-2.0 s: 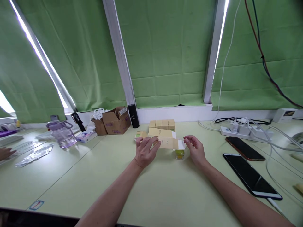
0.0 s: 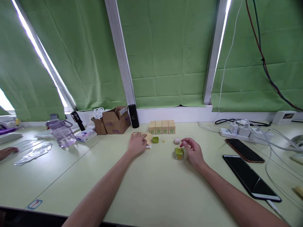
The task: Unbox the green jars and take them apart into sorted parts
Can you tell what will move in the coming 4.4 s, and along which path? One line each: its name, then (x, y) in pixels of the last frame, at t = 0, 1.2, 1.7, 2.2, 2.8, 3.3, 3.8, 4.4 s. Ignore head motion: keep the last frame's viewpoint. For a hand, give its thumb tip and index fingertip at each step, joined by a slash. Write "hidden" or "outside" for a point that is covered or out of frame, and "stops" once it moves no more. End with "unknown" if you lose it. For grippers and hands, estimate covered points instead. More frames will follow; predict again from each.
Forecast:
green jar lid: (179, 151) (179, 151) (177, 151) (173, 143) (176, 142) (173, 143) (171, 144) (173, 147)
clear jar base: (179, 156) (179, 156) (177, 156) (174, 146) (178, 146) (176, 145) (175, 144) (175, 148)
left hand: (145, 140)/(146, 136) (170, 150)/(172, 142) (175, 156)/(176, 147) (171, 145)/(170, 140) (169, 145)/(172, 142) (168, 142)/(171, 142) (168, 144)/(167, 143) (168, 145)/(168, 146)
right hand: (183, 141)/(182, 143) (189, 138)/(187, 141) (184, 142)/(183, 144) (176, 147)/(175, 144) (181, 143)/(176, 146) (179, 145)/(177, 141) (175, 149)/(179, 139) (174, 153)/(174, 141)

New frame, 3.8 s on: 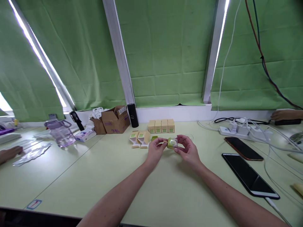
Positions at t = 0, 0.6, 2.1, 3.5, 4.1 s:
green jar lid: (170, 143) (172, 146) (168, 141) (162, 140) (162, 140)
clear jar base: (174, 143) (174, 147) (176, 146) (195, 137) (192, 136)
left hand: (167, 142)/(166, 142) (167, 144)/(167, 145) (163, 140)/(163, 142) (160, 137)/(157, 141) (160, 137)/(157, 141)
right hand: (174, 148)/(178, 138) (173, 151)/(174, 140) (176, 150)/(175, 138) (199, 142)/(193, 135) (190, 140)/(187, 135)

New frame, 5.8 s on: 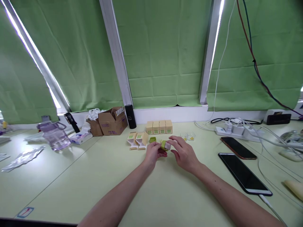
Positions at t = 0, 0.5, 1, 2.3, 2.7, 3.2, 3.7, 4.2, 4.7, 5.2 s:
green jar lid: (164, 146) (169, 144) (173, 143) (170, 145) (167, 145) (167, 146) (169, 146) (168, 144) (167, 146) (169, 145)
white inner jar cup: (168, 146) (173, 144) (177, 144) (172, 147) (171, 146) (170, 146) (172, 146) (170, 147) (170, 147) (173, 146)
left hand: (163, 144)/(161, 147) (161, 139)/(161, 148) (159, 140)/(158, 145) (170, 147)/(169, 142) (170, 148)/(170, 142) (167, 147)/(169, 145) (168, 146)/(168, 144) (169, 152)/(170, 140) (169, 150)/(165, 145) (168, 149)/(168, 141)
right hand: (176, 150)/(167, 144) (172, 146)/(172, 141) (177, 143)/(175, 144) (173, 149)/(171, 142) (174, 149)/(169, 143) (173, 148)/(168, 145) (175, 149)/(170, 144) (177, 151)/(167, 145) (169, 150)/(171, 144) (175, 149)/(172, 143)

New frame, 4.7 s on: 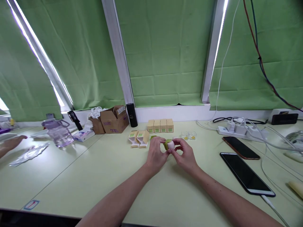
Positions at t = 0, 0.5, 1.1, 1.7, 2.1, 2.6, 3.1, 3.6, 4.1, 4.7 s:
green jar lid: (167, 144) (170, 143) (168, 144) (166, 144) (169, 144) (169, 143) (164, 139) stops
white inner jar cup: (171, 145) (173, 144) (172, 146) (170, 146) (173, 145) (174, 142) (181, 137) (187, 134) (181, 140) (177, 145)
left hand: (169, 148)/(165, 143) (169, 147)/(169, 139) (169, 147)/(171, 141) (167, 147)/(171, 144) (170, 148)/(171, 143) (175, 147)/(170, 141) (167, 142)/(161, 135) (166, 141)/(160, 135) (166, 142)/(161, 136) (168, 144)/(162, 137)
right hand: (170, 149)/(171, 143) (175, 147)/(173, 141) (174, 148)/(170, 143) (173, 148)/(168, 145) (173, 147)/(171, 143) (175, 142)/(174, 140) (185, 136)/(181, 138) (186, 135)/(186, 131) (181, 143)/(182, 135) (181, 147)/(177, 144)

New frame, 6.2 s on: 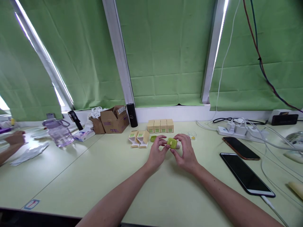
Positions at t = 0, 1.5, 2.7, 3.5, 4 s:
left hand: (170, 143)/(166, 139) (168, 145)/(169, 146) (170, 149)/(168, 138) (171, 151)/(172, 142) (171, 151)/(174, 144)
right hand: (173, 149)/(174, 140) (173, 150)/(171, 141) (175, 149)/(172, 140) (176, 147)/(170, 145) (176, 147)/(171, 147)

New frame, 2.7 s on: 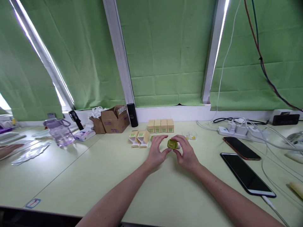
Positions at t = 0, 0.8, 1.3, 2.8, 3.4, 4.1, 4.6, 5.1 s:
green jar lid: (172, 144) (171, 146) (172, 149) (170, 145) (164, 140) (152, 133) stops
small yellowish plug: (172, 144) hidden hidden hidden (174, 144) (162, 139) (161, 140) hidden
left hand: (170, 149)/(169, 137) (171, 150)/(172, 142) (171, 151)/(174, 143) (169, 149)/(171, 141) (163, 144)/(163, 136) (153, 136)/(149, 131) (153, 135)/(150, 132) (151, 132)/(153, 135)
right hand: (175, 148)/(172, 139) (176, 146)/(171, 144) (176, 146)/(172, 147) (175, 146)/(173, 149) (176, 144)/(174, 146) (169, 137)/(167, 139) (164, 140)/(163, 141) (164, 143)/(162, 143)

